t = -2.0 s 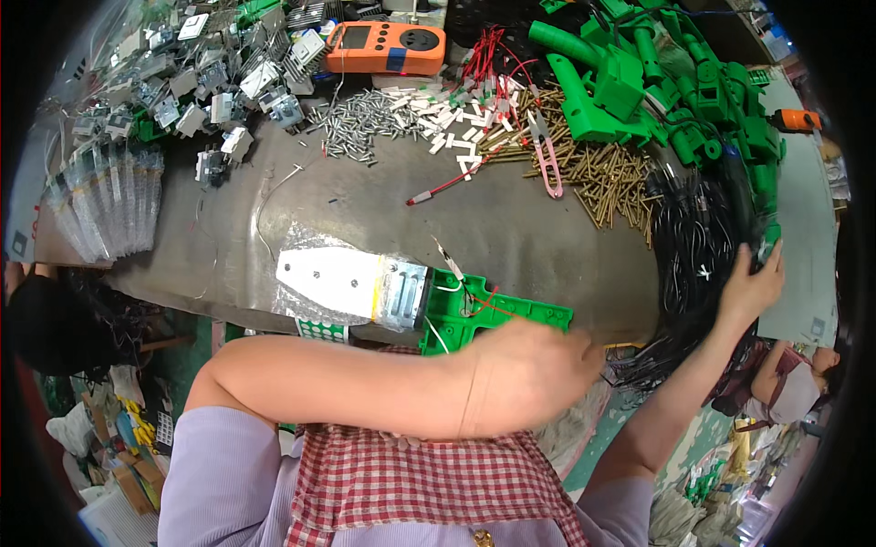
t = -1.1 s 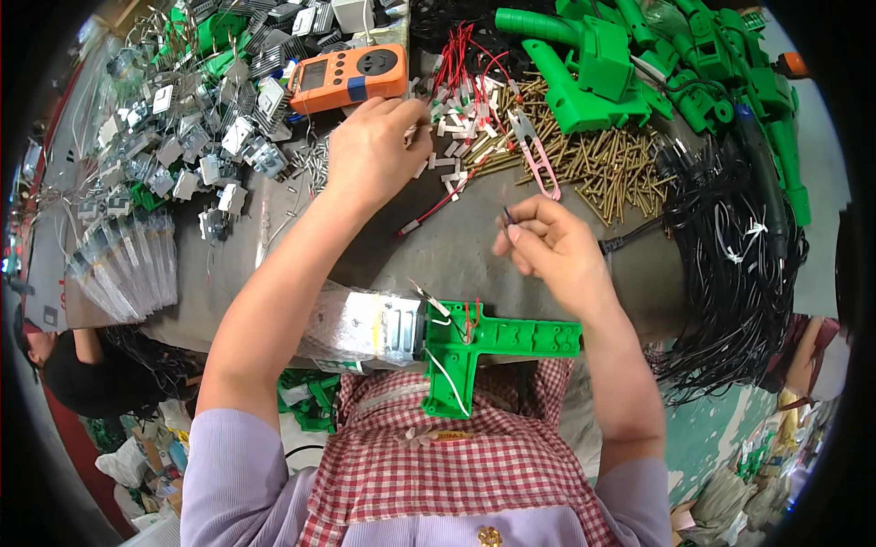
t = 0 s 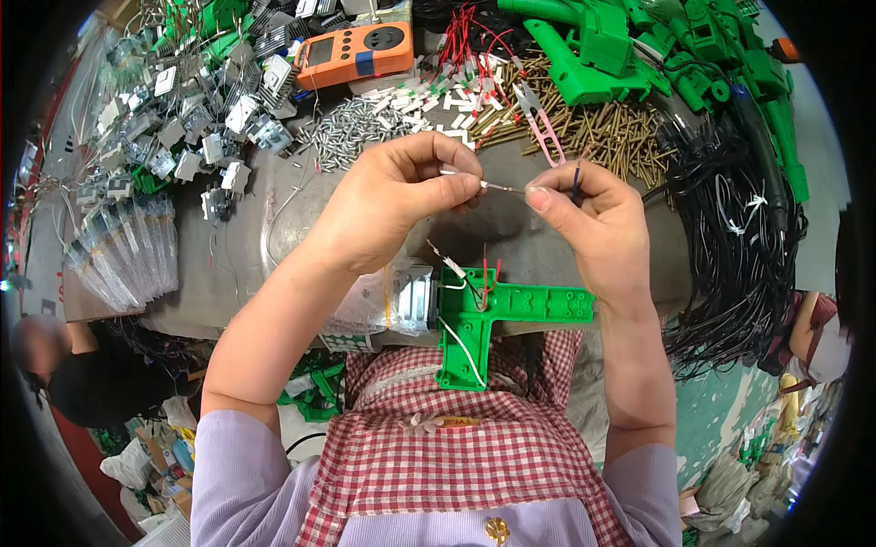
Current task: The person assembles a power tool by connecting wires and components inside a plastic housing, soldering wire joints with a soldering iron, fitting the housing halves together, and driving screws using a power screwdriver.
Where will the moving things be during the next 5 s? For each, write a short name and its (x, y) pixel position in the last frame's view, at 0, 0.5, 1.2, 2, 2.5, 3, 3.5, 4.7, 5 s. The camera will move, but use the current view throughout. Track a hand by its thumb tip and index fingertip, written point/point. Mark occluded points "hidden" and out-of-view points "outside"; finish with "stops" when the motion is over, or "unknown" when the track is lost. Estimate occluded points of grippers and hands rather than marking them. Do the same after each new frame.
black power cord: (649, 200) (647, 201) (638, 207) (643, 208) (635, 210) (640, 207) (634, 211) (670, 204) (608, 228)
small white insulating sleeve: (474, 182) (483, 191) (492, 206) (497, 200) (501, 213) (509, 219) hidden hidden hidden
left hand: (476, 184)/(474, 175) (488, 197)/(476, 183) (488, 216)/(482, 199) (488, 207)/(487, 193) (486, 218)/(486, 205) (498, 228)/(491, 212) (487, 222)/(493, 215) (361, 230)/(358, 220) (443, 377)/(467, 347)
right hand: (530, 197)/(528, 188) (518, 207)/(520, 199) (515, 218)/(517, 211) (533, 212)/(542, 205) (521, 231)/(523, 222) (526, 226)/(527, 219) (532, 226)/(518, 193) (577, 230)/(577, 220) (503, 283)/(503, 262)

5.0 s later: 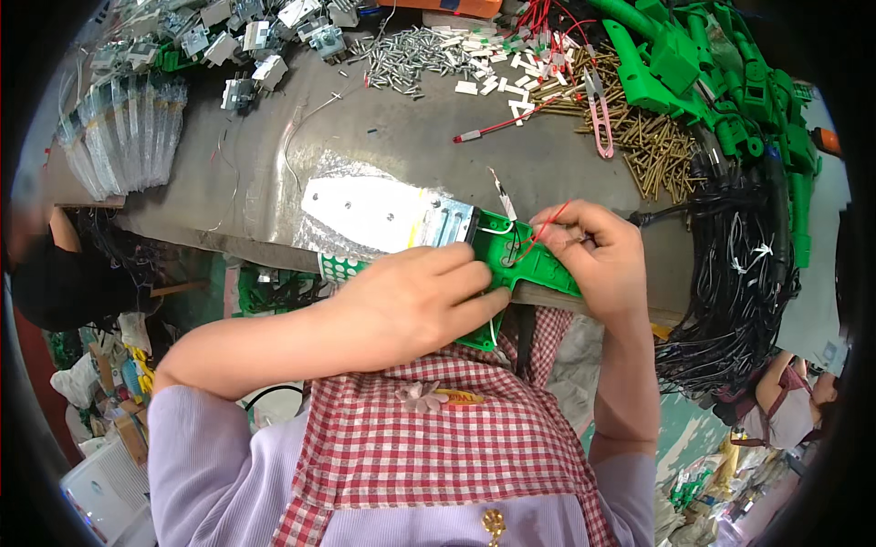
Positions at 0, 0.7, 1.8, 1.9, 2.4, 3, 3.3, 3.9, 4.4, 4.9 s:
black power cord: (646, 219) (626, 217) (642, 219) (641, 218) (638, 213) (627, 214) (643, 209) (651, 208) (642, 198) (665, 207)
left hand: (451, 326)/(486, 299) (492, 189)/(510, 170) (491, 185)/(502, 167) (487, 184)/(498, 166) (487, 178)/(488, 157) (470, 188)/(477, 174) (478, 185)/(484, 171) (485, 182)/(482, 172) (469, 186)/(472, 166) (457, 225)/(489, 198)
right hand: (534, 243)/(537, 223) (509, 225)/(515, 216) (533, 201)/(527, 191) (532, 200)/(527, 189) (519, 189)/(522, 183) (498, 174)/(499, 178) (513, 196)/(524, 192) (504, 184)/(495, 180) (506, 161)/(511, 155) (546, 171)/(537, 153)

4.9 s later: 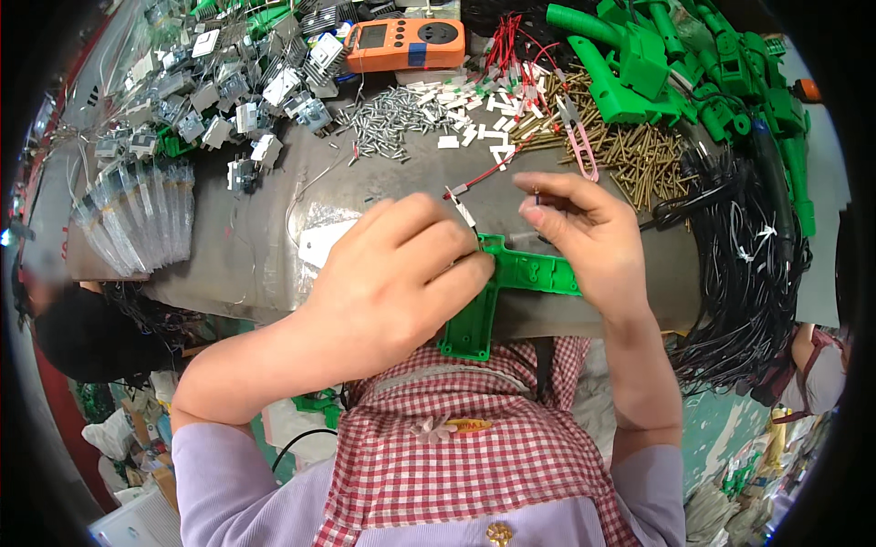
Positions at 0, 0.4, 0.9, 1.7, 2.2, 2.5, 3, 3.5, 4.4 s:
black power cord: (649, 226) (641, 243) (652, 243) (650, 245) (638, 232) hidden hidden hidden (631, 218)
left hand: (450, 285)/(473, 258) (491, 216)/(509, 185) (471, 216)/(491, 207) (494, 229)/(481, 193) (481, 214)/(486, 192) (545, 235)/(543, 198) (528, 234)/(527, 205) (510, 207)/(483, 210) (491, 160)/(498, 146)
right hand: (528, 216)/(517, 199) (506, 240)/(498, 229) (498, 234)/(498, 227) (512, 233)/(517, 227) (512, 229)/(523, 224) (548, 228)/(552, 220) (543, 207)/(535, 193) (517, 229)/(530, 219) (509, 237)/(519, 231)

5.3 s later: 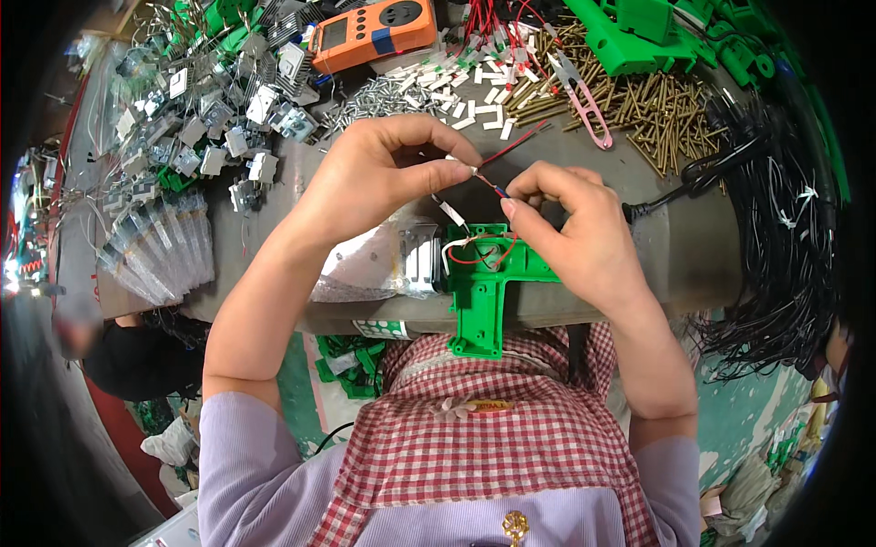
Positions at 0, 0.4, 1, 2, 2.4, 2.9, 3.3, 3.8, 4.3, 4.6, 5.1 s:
small white insulating sleeve: (463, 165) (487, 185) (516, 190) (491, 178) stops
gray finned metal heat sink: hidden hidden hidden hidden hidden (312, 209) (400, 191) (354, 163) (347, 197) (377, 143) (526, 254)
gray finned metal heat sink: hidden hidden hidden hidden hidden (422, 157) (485, 151) (409, 119) (385, 144) (572, 50) (548, 42)
left hand: (462, 175)/(462, 166) (476, 191)/(484, 171) (488, 178)/(496, 158) (408, 113)/(400, 109) (312, 77)/(289, 45) (312, 206)/(277, 132) (368, 148)/(374, 179) (280, 93)/(371, 128) (301, 95)/(379, 156) (298, 91)/(393, 116) (345, 165)/(339, 147)
right hand: (509, 209)/(522, 203) (508, 210)/(522, 208) (518, 220)/(533, 205) (534, 188)/(534, 166) (544, 174)/(539, 148) (340, 207)/(331, 117) (404, 180)/(413, 127) (338, 148)/(378, 101) (366, 176)/(374, 133) (568, 59)/(583, 4) (504, 300)/(525, 190)

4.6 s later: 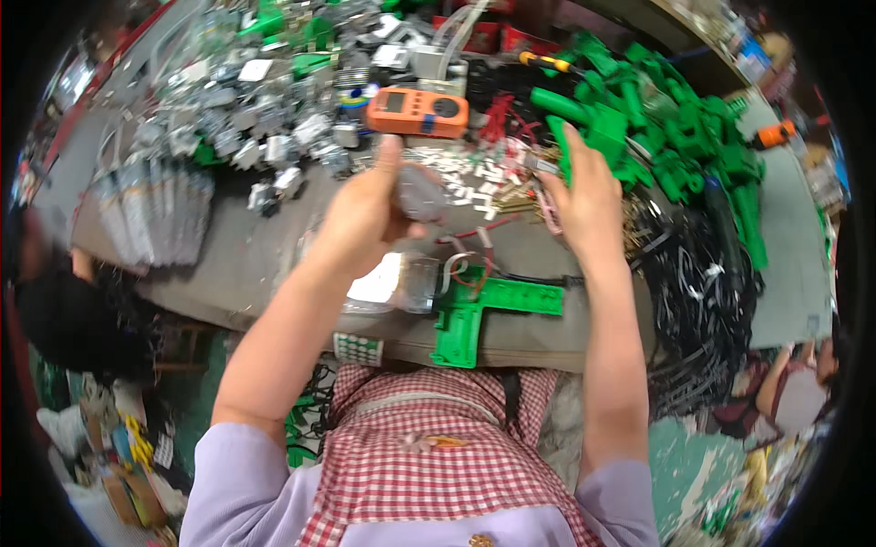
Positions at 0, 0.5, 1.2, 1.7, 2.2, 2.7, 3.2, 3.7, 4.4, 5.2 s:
gray finned metal heat sink: (419, 191) (509, 279) (462, 353) (462, 359) (464, 347) (408, 363) hidden hidden (439, 326) (435, 335)
metal and white thermostat with probe wire: hidden hidden (364, 235) (383, 247) (385, 242) (384, 235) (463, 280) (564, 340) hidden hidden
left hand: (387, 134)/(431, 178) (384, 200)/(385, 186) (373, 256)/(363, 187) (390, 276)/(387, 210) (395, 266)/(391, 205) (392, 259)/(387, 200) (445, 308)/(485, 303) (413, 311)/(457, 350) (398, 352)/(437, 331) (408, 334)/(443, 303)
right hand: (543, 170)/(563, 136) (486, 311)/(510, 239) (448, 377)/(469, 333) (447, 382)/(465, 338) (462, 368)/(463, 324) (387, 354)/(377, 334) (386, 376)/(362, 354) (509, 362)/(506, 353) (528, 383)/(498, 349) (551, 354)/(532, 330)

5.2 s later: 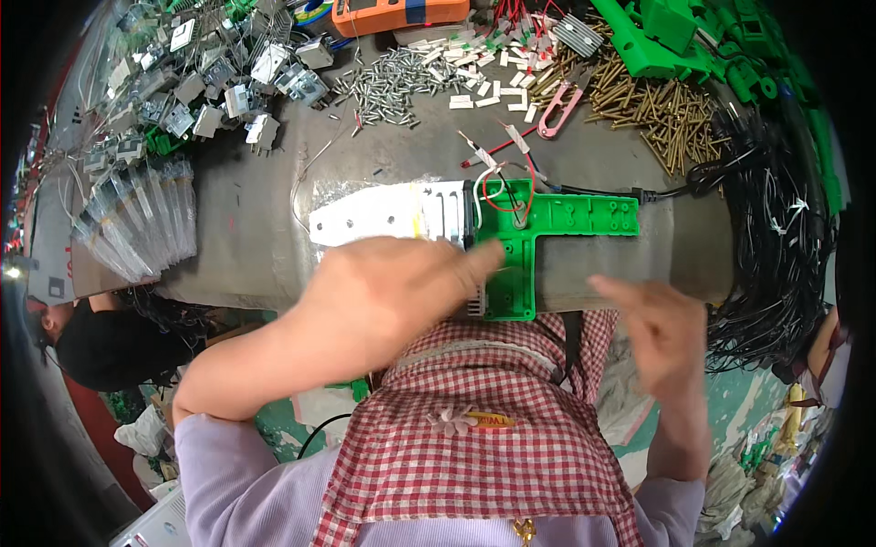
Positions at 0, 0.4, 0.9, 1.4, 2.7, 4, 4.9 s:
green housing half with bubble-wrapped metal plate: (476, 215) (474, 216) (475, 219) (468, 216) (476, 209) (473, 194) (469, 194)
metal and white thermostat with probe wire: hidden hidden hidden hidden (580, 336) (527, 298) (508, 270)
left hand: (438, 300)/(481, 256) (448, 266)/(425, 150) (443, 261)/(405, 153) (446, 259)/(403, 144) (497, 331)/(518, 262) (521, 308)/(538, 241) (293, 192)/(295, 172)
right hand: (625, 312)/(603, 281) (638, 287)/(616, 254) (592, 285)/(570, 255) (525, 263)/(501, 211) (614, 312)/(573, 322) (522, 301)/(526, 261) (519, 301)/(533, 218)

